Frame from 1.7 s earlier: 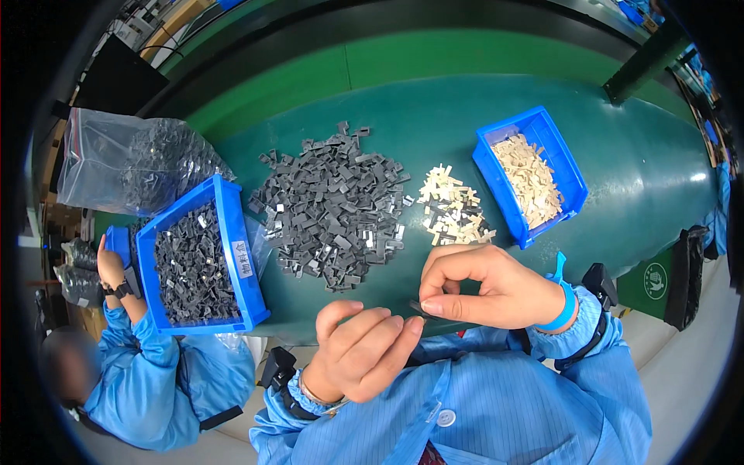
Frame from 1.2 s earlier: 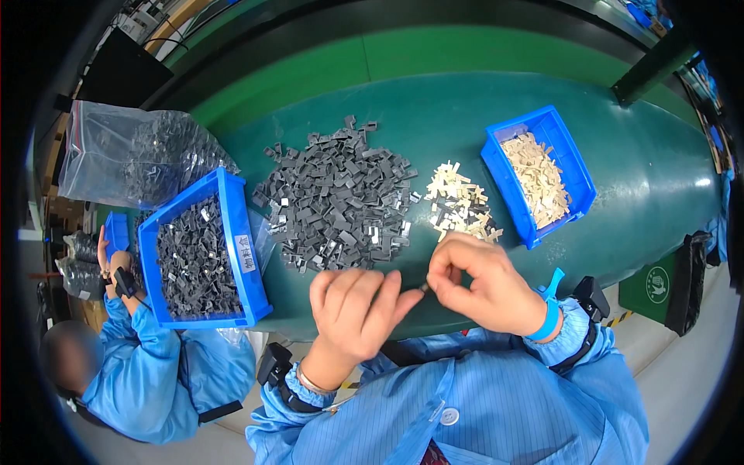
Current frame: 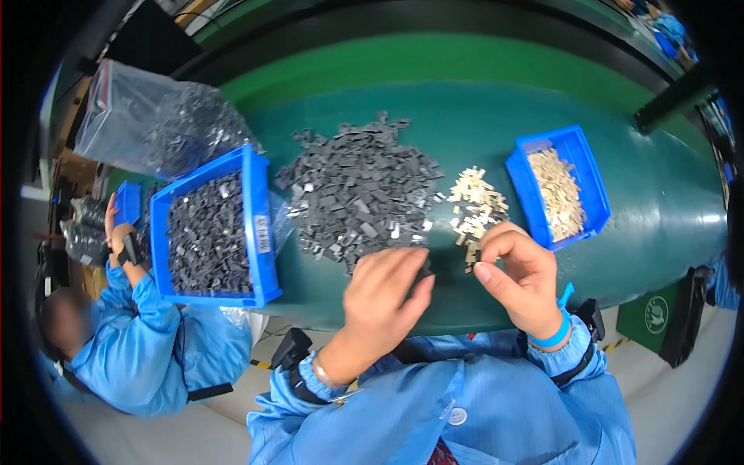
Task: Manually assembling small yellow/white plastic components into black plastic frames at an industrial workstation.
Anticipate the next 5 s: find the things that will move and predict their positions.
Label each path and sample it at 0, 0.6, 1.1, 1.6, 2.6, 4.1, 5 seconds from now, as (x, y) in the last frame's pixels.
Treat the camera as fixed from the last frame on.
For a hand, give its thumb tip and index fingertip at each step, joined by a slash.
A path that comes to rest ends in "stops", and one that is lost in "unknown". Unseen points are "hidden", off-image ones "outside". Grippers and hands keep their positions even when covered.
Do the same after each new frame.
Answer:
small black and gold flexible strip: (474, 267) (457, 286) (449, 288) (451, 290) (451, 281) stops
black plastic frame: (425, 267) (438, 289) (435, 297) (437, 300) (434, 284) (442, 287) (443, 290)
left hand: (424, 279)/(420, 250) (429, 302)/(441, 270) (429, 311)/(440, 281) (433, 313)/(444, 281) (437, 296)/(440, 270) (443, 301)/(450, 270) (444, 302)/(450, 275)
right hand: (475, 270)/(483, 265) (460, 295)/(465, 289) (453, 297)/(457, 293) (452, 300)/(463, 293) (458, 287)/(459, 286) (456, 289)/(463, 282) (454, 293)/(469, 281)

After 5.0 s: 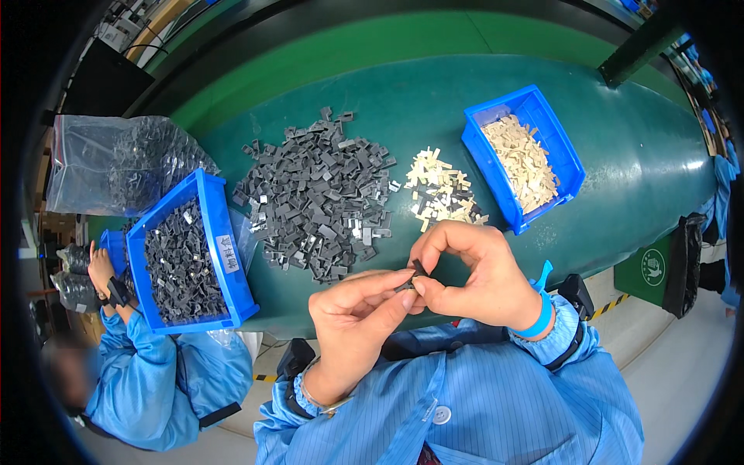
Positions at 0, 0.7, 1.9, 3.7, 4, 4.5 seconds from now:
small black and gold flexible strip: (418, 270) (415, 286) (422, 283) hidden hidden hidden
small cream-backed flexible strip: hidden hidden hidden hidden (429, 199) (435, 235)
left hand: (409, 297)/(410, 269) (403, 301)/(412, 266) (424, 300)/(422, 257) (315, 278)/(313, 259) (379, 269)/(386, 252) (420, 265)/(428, 240)
right hand: (420, 285)/(433, 271) (430, 274)/(422, 279) (426, 275)/(434, 287) (438, 221)/(441, 217) (441, 209)/(436, 195) (439, 235)/(445, 212)

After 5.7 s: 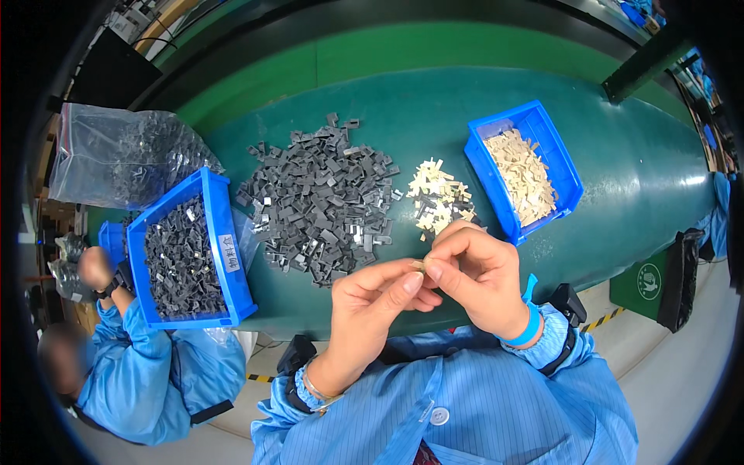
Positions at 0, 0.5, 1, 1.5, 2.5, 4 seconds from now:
small cream-backed flexible strip: (420, 266) (408, 272) (414, 288) (406, 280) (405, 270) (419, 306)
left hand: (412, 276)/(424, 266) (409, 283)/(413, 271) (408, 291)/(414, 289) (400, 290)/(410, 284) (396, 284)/(398, 268) (403, 323)/(414, 324)
right hand: (426, 273)/(432, 267) (425, 283)/(425, 267) (424, 287)/(425, 274) (538, 182)/(540, 176) (425, 274)/(429, 264) (428, 304)/(431, 299)

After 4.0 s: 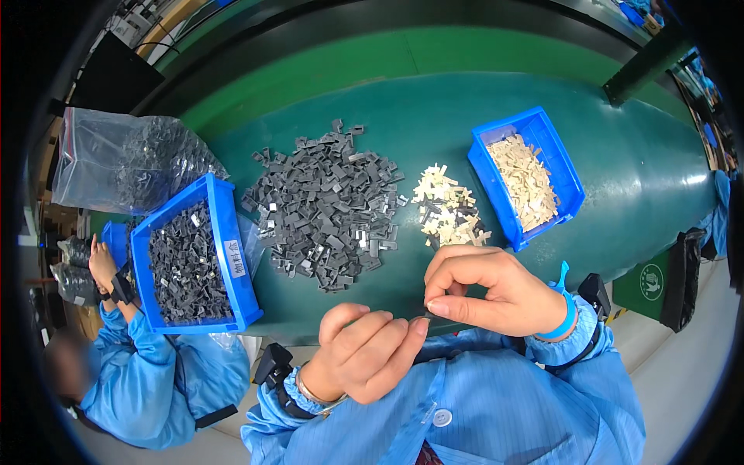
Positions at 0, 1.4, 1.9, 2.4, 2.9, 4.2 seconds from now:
small cream-backed flexible strip: (425, 310) (429, 255) (424, 263) (419, 269) (420, 270) (425, 290)
black plastic frame: hidden (400, 267) (409, 281) (406, 280) (409, 281) (421, 292)
left hand: (409, 327)/(421, 328) (386, 272)/(391, 246) (405, 296)/(402, 268) (406, 298)/(402, 268) (409, 297)/(405, 268) (418, 305)/(417, 275)
right hand: (435, 309)/(437, 303) (433, 267)/(437, 257) (431, 274)/(436, 271) (425, 279)/(429, 274) (427, 281)/(428, 276) (429, 280)/(431, 285)

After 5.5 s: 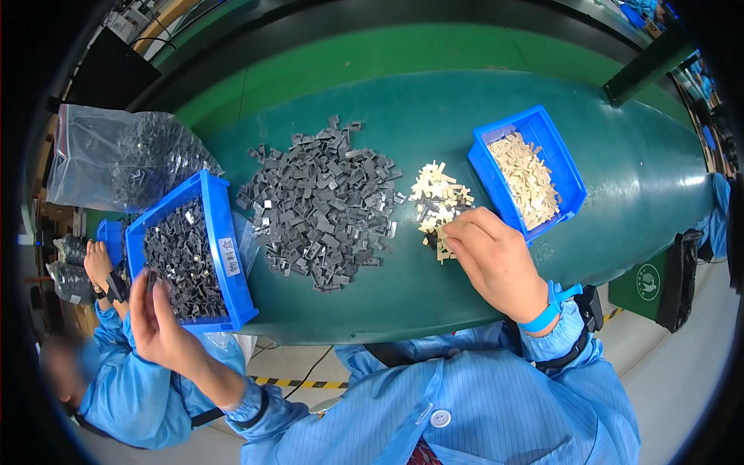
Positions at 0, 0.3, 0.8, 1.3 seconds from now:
small cream T-shaped strip: hidden hidden (430, 228) (423, 296)
left hand: (162, 286)/(144, 270) (206, 274)/(187, 251) (379, 278)/(383, 257) (407, 298)/(426, 298)
right hand: (451, 244)/(452, 233) (438, 245)/(437, 229) (438, 236)/(441, 228) (438, 307)/(441, 291)

